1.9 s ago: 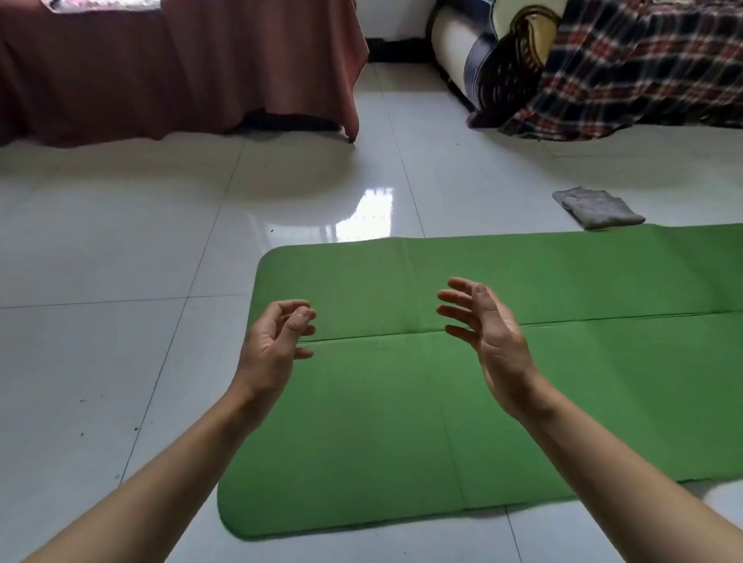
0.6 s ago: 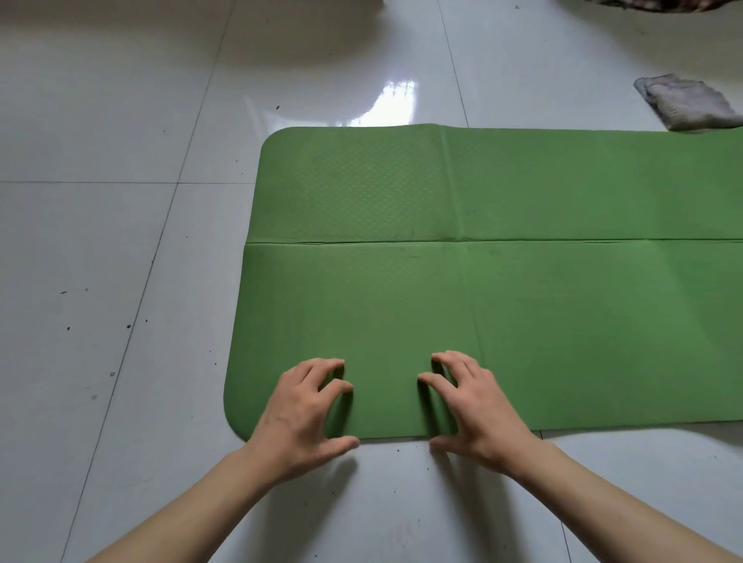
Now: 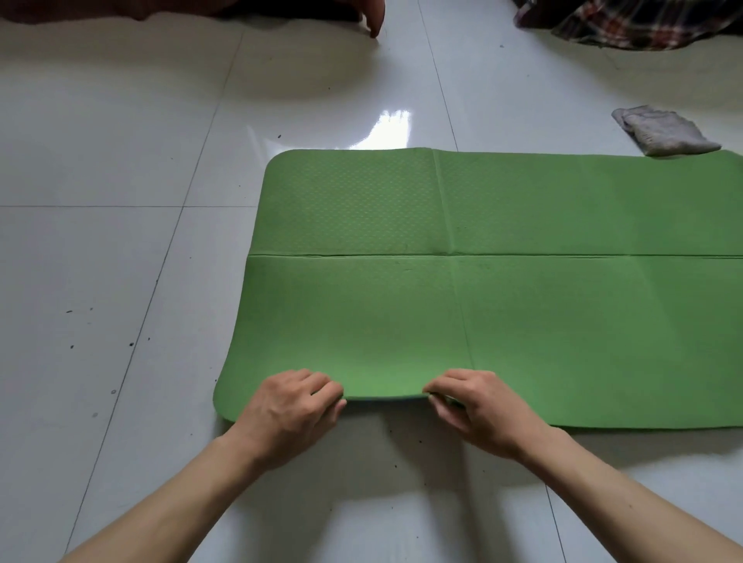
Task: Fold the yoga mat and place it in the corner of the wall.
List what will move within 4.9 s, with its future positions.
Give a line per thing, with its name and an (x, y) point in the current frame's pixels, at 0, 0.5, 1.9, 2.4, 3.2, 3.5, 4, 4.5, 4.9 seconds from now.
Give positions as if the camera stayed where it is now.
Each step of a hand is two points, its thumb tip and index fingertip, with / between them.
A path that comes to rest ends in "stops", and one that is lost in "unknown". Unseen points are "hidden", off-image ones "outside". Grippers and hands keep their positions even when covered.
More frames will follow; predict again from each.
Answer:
green and teal yoga mat: (522, 279) (541, 268) (512, 248) (493, 221) (477, 184) (475, 206) (458, 211) (452, 210) (462, 214)
left hand: (341, 400)/(329, 402) (329, 349)/(315, 363) (307, 271)/(298, 275) (299, 219)/(290, 228) (362, 234)/(347, 199) (356, 259)/(339, 235) (356, 260)/(345, 230) (356, 263)/(344, 232) (384, 288)/(367, 262)
right hand: (430, 396)/(429, 400) (443, 358)/(450, 364) (412, 252)/(419, 261) (398, 208)/(401, 210) (384, 164)/(389, 140) (387, 228)/(393, 196) (388, 248)/(391, 222) (385, 252)/(391, 224) (416, 275)/(421, 245)

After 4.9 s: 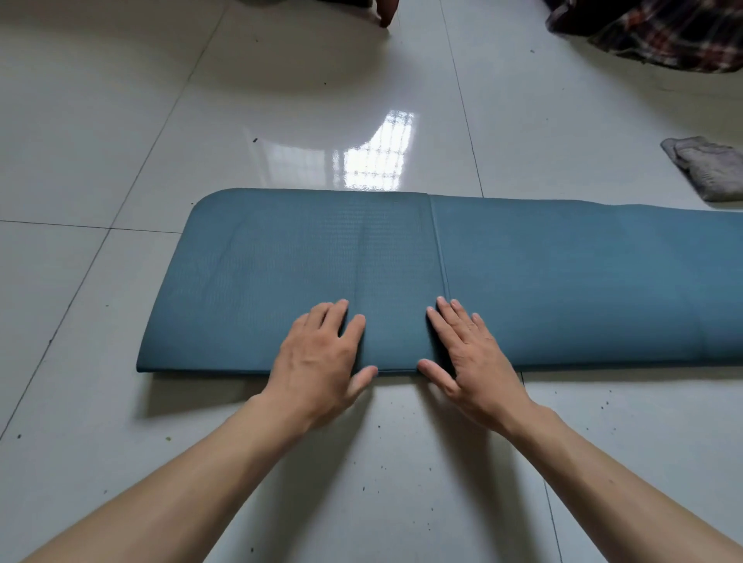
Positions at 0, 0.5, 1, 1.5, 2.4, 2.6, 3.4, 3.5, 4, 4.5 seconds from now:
green and teal yoga mat: (493, 284) (514, 288) (529, 309) (499, 374) (466, 364) (465, 360) (541, 373) (539, 376) (554, 377) outside
left hand: (374, 371)/(353, 326) (336, 353)/(366, 338) (302, 390)/(336, 394) (238, 461)/(264, 454) (227, 493)/(242, 471) (248, 479)/(246, 450) (341, 402)/(381, 383) (340, 342)/(376, 370) (379, 335)/(354, 349) (430, 143)/(488, 185)
right hand: (420, 359)/(428, 307) (468, 355)/(455, 336) (489, 383)/(454, 367) (429, 459)/(400, 430) (365, 466)/(358, 386) (399, 440)/(401, 367) (339, 381)/(395, 295) (352, 374)/(392, 292) (360, 410)/(409, 308) (567, 317)/(611, 191)

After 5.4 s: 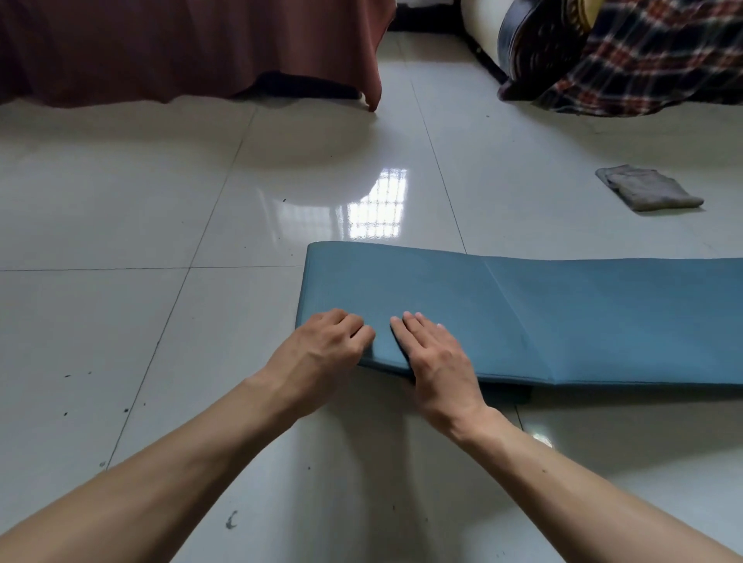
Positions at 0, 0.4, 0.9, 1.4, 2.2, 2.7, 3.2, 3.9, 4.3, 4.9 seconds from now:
green and teal yoga mat: (517, 319) (489, 323) (451, 338) (438, 343) (425, 355) (422, 356) (454, 346) (602, 350) (612, 356) (586, 352)
left hand: (336, 354)/(358, 347) (272, 377)/(299, 356) (281, 389)/(306, 353) (313, 399)/(326, 375) (305, 427)/(307, 446) (291, 408)/(271, 428) (359, 340)/(329, 331) (504, 394)/(507, 361) (498, 409)/(472, 366) (423, 364)/(390, 350)
right hand: (418, 381)/(398, 327) (461, 433)/(439, 357) (403, 400)/(389, 379) (404, 423)/(388, 388) (383, 431)/(366, 370) (342, 449)/(338, 379) (362, 407)/(376, 327) (626, 306)/(693, 288) (616, 401)/(635, 373) (509, 391)/(518, 353)

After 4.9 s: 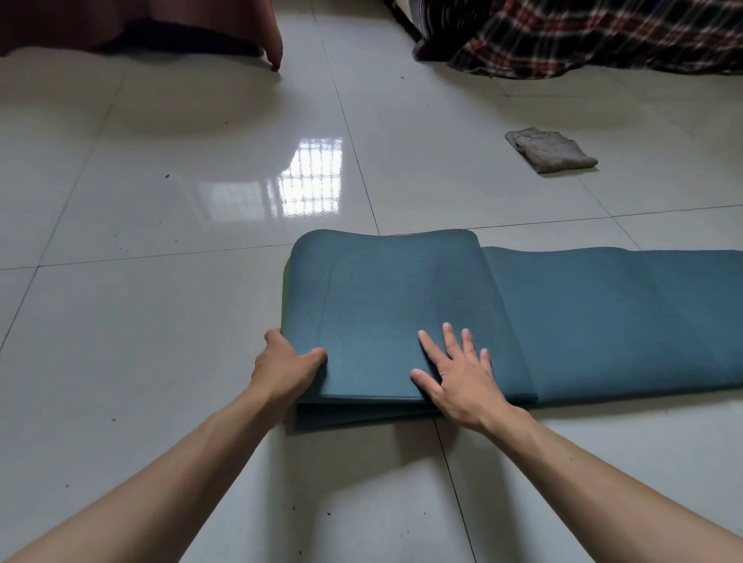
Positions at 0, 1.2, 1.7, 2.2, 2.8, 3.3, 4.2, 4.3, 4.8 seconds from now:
green and teal yoga mat: (482, 319) (316, 358) (324, 358) (331, 354) (253, 367) (259, 364) (311, 339) (318, 337) (311, 331)
left hand: (320, 352)/(288, 339) (61, 434)/(45, 425) (216, 420)/(217, 385) (280, 472)/(289, 377) (158, 490)/(185, 391) (158, 475)/(184, 383) (187, 363)/(224, 299) (167, 315)/(216, 296) (220, 285)/(206, 301)
right hand: (412, 367)/(422, 327) (234, 433)/(242, 368) (278, 450)/(289, 356) (337, 453)/(307, 369) (243, 460)/(208, 386) (304, 498)/(299, 404) (165, 339)/(240, 290) (179, 337)/(245, 280) (213, 358)/(233, 273)

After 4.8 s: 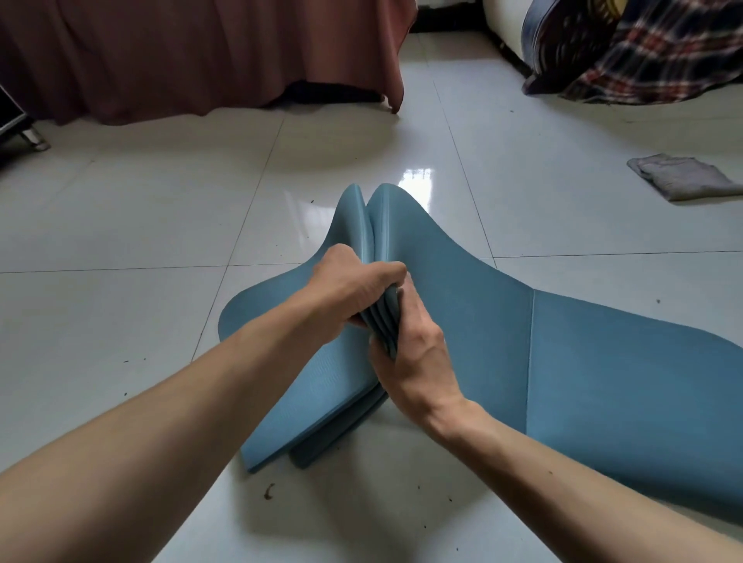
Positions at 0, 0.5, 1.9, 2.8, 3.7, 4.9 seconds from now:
green and teal yoga mat: (464, 325) (491, 256) (470, 322) (462, 330) (454, 335) (415, 322)
left hand: (403, 280)/(384, 293) (378, 183)/(380, 191) (370, 398)/(352, 356) (320, 401)/(346, 371) (464, 397)/(444, 358) (467, 388)/(453, 350)
right hand: (381, 339)/(400, 274) (442, 299)/(470, 221) (417, 411)/(426, 332) (447, 389)/(412, 341) (575, 418)/(553, 361) (519, 324)/(533, 271)

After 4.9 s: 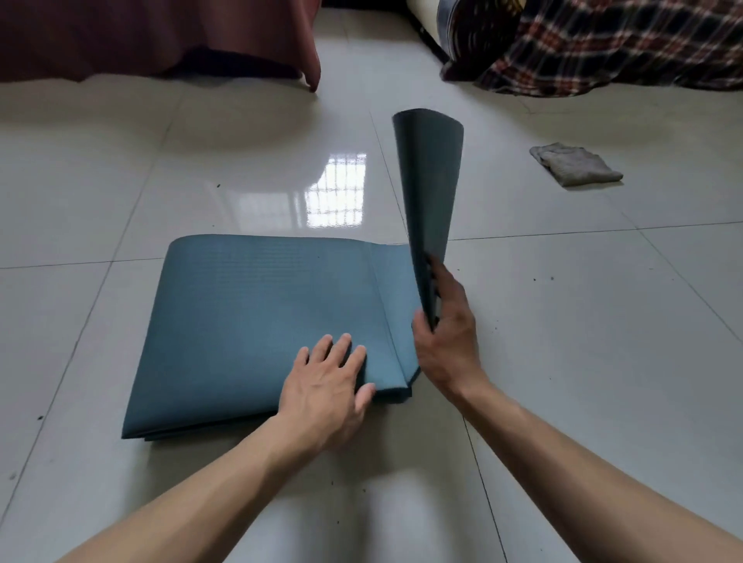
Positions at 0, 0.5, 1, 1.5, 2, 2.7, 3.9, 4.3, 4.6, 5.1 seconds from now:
green and teal yoga mat: (319, 313) (266, 321) (265, 317) (272, 325) (275, 327) (277, 327) (264, 257) outside hidden hidden
left hand: (375, 377)/(363, 339) (75, 310)/(117, 319) (160, 355)/(163, 288) (222, 313)/(213, 282) (226, 331)/(217, 293) (201, 329)/(177, 294) (167, 252)/(134, 203) outside unknown
right hand: (421, 309)/(432, 255) (324, 377)/(289, 349) (299, 350)/(311, 307) (298, 377)/(319, 309) (314, 323)/(335, 280) (350, 317)/(360, 282) (355, 241)/(372, 196) outside unknown

